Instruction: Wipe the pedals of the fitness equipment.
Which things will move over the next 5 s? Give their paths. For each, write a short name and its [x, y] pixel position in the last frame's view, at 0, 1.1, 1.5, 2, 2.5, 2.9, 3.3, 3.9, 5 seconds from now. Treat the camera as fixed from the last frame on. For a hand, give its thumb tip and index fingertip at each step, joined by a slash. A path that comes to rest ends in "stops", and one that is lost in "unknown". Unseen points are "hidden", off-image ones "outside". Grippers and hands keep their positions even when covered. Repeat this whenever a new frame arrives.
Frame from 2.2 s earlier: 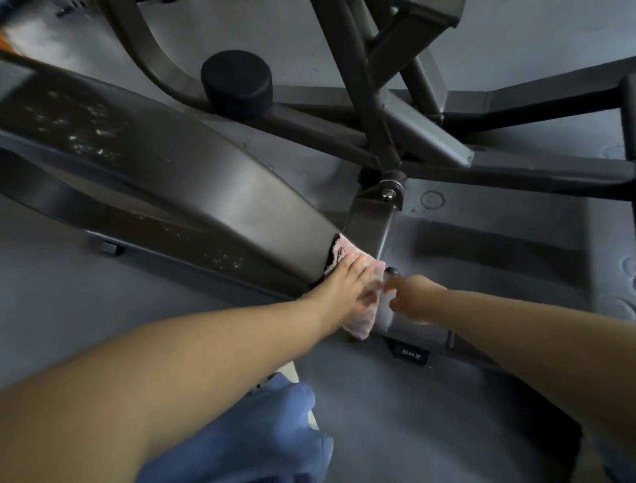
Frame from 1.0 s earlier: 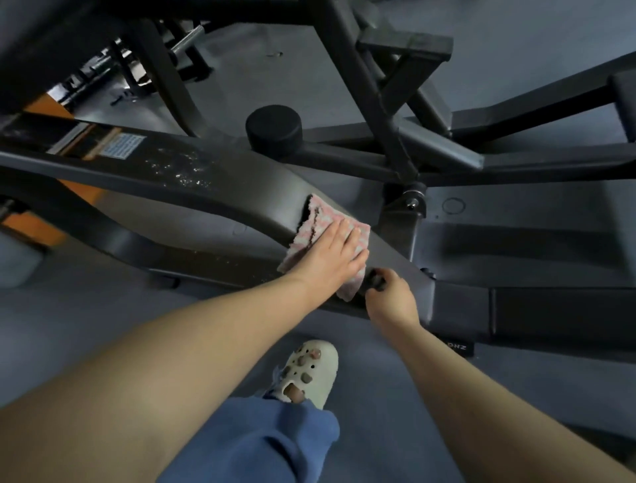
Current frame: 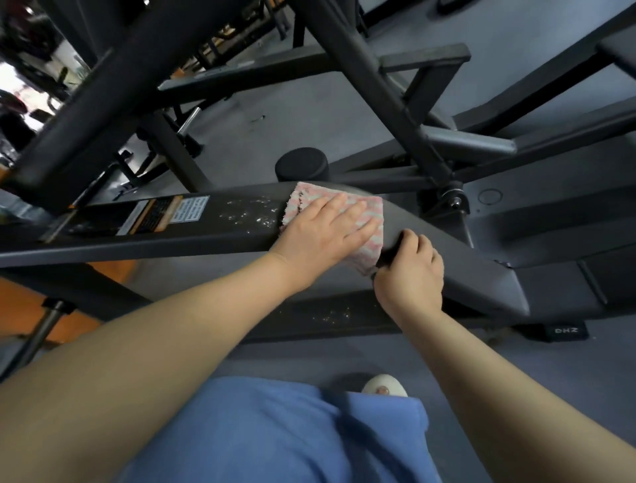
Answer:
pink patterned cleaning cloth: [338, 221] [255, 219] [229, 219] [185, 229] [171, 229] [104, 233] [47, 242] [30, 243] [67, 243]
left hand: [341, 227]/[365, 215] [259, 240]/[272, 205] [236, 229]/[251, 211] [180, 226]/[206, 214] [176, 231]/[183, 216] [118, 242]/[105, 222] [54, 252]/[45, 226] [54, 263]/[22, 232] [100, 268]/[59, 228]
right hand: [383, 265]/[406, 231] [292, 255]/[292, 198] [250, 243]/[239, 182] [247, 260]/[226, 199] [220, 266]/[202, 208] [120, 276]/[100, 225] [77, 272]/[34, 230] [86, 273]/[32, 231] [93, 275]/[89, 237]

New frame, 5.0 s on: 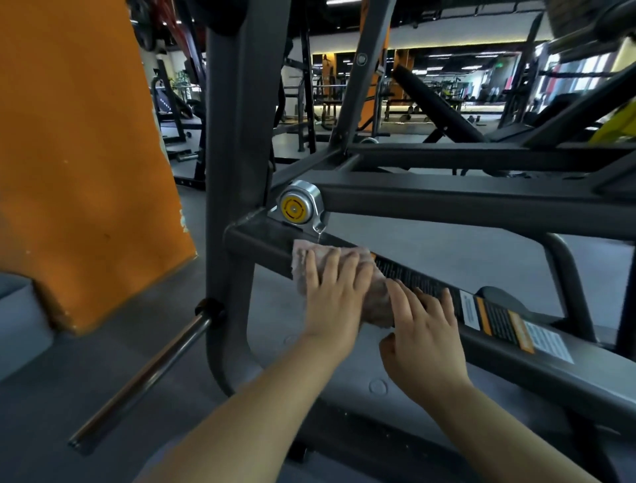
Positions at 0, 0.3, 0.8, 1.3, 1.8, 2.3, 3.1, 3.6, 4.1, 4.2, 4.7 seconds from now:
pink patterned cleaning cloth: [343, 279] [349, 279] [364, 280] [434, 314] [395, 306] [412, 311] [382, 290] [331, 259] [329, 281] [331, 283] [322, 293]
left hand: [352, 321]/[361, 265] [352, 315]/[366, 242] [298, 296]/[325, 254] [328, 296]/[356, 266] [351, 300]/[363, 270] [344, 299]/[352, 291] [344, 287]/[359, 277] [281, 293]/[304, 292] [315, 316]/[317, 309] [320, 315]/[325, 307] [331, 319]/[318, 311]
right hand: [397, 344]/[393, 294] [378, 307]/[367, 269] [338, 284]/[337, 260] [386, 317]/[404, 291] [391, 305]/[380, 262] [420, 292]/[438, 292] [363, 279]/[371, 247] [338, 248]/[336, 235] [334, 301]/[335, 242] [335, 315]/[335, 251] [338, 327]/[334, 250]

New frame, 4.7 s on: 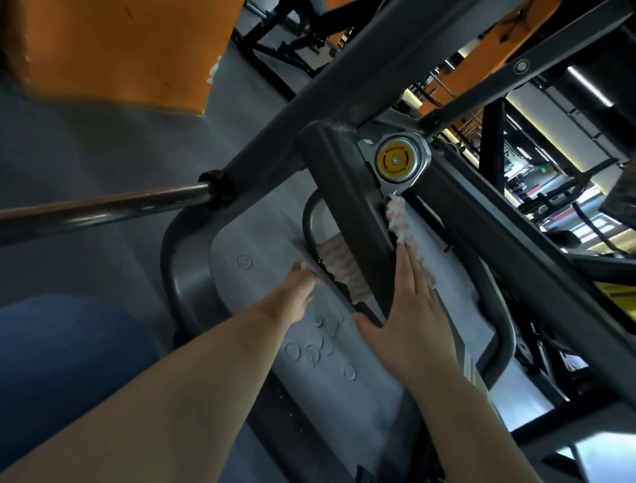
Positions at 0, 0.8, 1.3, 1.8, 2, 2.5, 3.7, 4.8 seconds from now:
pink patterned cleaning cloth: [360, 264] [359, 266] [377, 242] [376, 231] [386, 238] [438, 358] [492, 424] outside
left hand: [320, 282]/[310, 264] [334, 264]/[347, 261] [298, 214]/[368, 217] [295, 195]/[362, 200] [305, 220]/[371, 221] [364, 313]/[423, 332] [402, 378]/[459, 397] outside
right hand: [352, 306]/[405, 233] [352, 306]/[404, 237] [342, 281]/[395, 219] [346, 247]/[386, 196] [359, 275]/[399, 222] [440, 390]/[457, 332] [482, 464]/[488, 395] outside

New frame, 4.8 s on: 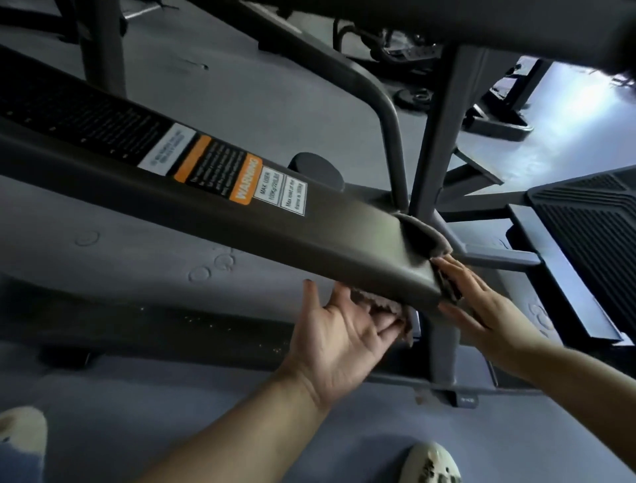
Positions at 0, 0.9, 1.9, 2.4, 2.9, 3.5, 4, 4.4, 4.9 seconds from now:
pink patterned cleaning cloth: [409, 274] [458, 304] [450, 333] [446, 344] [444, 352] [450, 350] [435, 364] [408, 367] [392, 372]
left hand: [316, 270]/[379, 257] [395, 306]/[423, 286] [428, 380]/[429, 343] unknown
right hand: [438, 305]/[427, 254] [454, 358]/[455, 310] [452, 386]/[454, 335] [452, 397]/[448, 347] [455, 403]/[449, 360] [456, 405]/[454, 353] [450, 411]/[456, 367] [418, 411]/[411, 395] [392, 403]/[397, 388]

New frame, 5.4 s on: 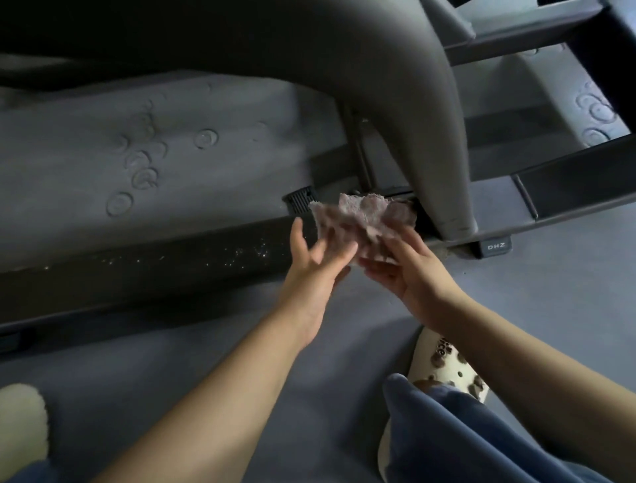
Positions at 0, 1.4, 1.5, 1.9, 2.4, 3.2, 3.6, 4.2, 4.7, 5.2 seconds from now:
pink patterned cleaning cloth: [362, 225] [338, 244] [355, 241] [370, 239] [249, 268] [115, 297] [195, 284] outside [5, 317] outside
left hand: [352, 245]/[303, 216] [297, 282]/[307, 241] [289, 286]/[303, 245] [252, 323]/[274, 293] [175, 337]/[201, 280] [59, 347]/[68, 295] [26, 364]/[24, 315] outside [24, 324]/[32, 284] outside
right hand: [377, 237]/[373, 219] [360, 264]/[326, 246] [382, 255]/[350, 242] [406, 265]/[358, 240] [289, 283]/[253, 284] [131, 321]/[87, 311] [217, 304]/[202, 294] [13, 346]/outside [41, 321]/[25, 280] [45, 326]/[32, 282]

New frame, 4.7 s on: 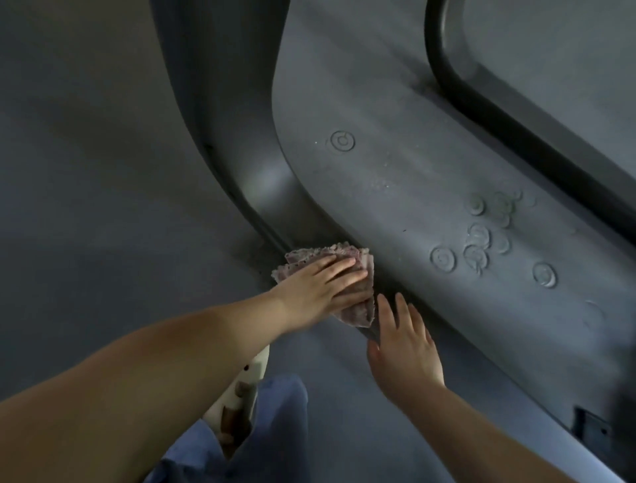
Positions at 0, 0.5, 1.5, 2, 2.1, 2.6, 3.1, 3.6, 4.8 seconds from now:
pink patterned cleaning cloth: [331, 281] [233, 173] [313, 261] [298, 224] [301, 225] [396, 314] [384, 306] [513, 405] [570, 446]
left hand: [337, 300]/[375, 285] [242, 191]/[261, 168] [269, 249]/[274, 234] [267, 233]/[293, 199] [267, 239]/[294, 205] [300, 285]/[343, 265] [340, 315]/[381, 279] [379, 343]/[426, 330] [408, 379]/[430, 371]
right hand: [369, 333]/[383, 285] [364, 336]/[383, 289] [300, 270]/[316, 238] [290, 199]/[306, 190] [290, 208]/[309, 195] [389, 301]/[408, 280] [370, 303]/[400, 271] [515, 399]/[537, 387] [572, 444]/[586, 432]

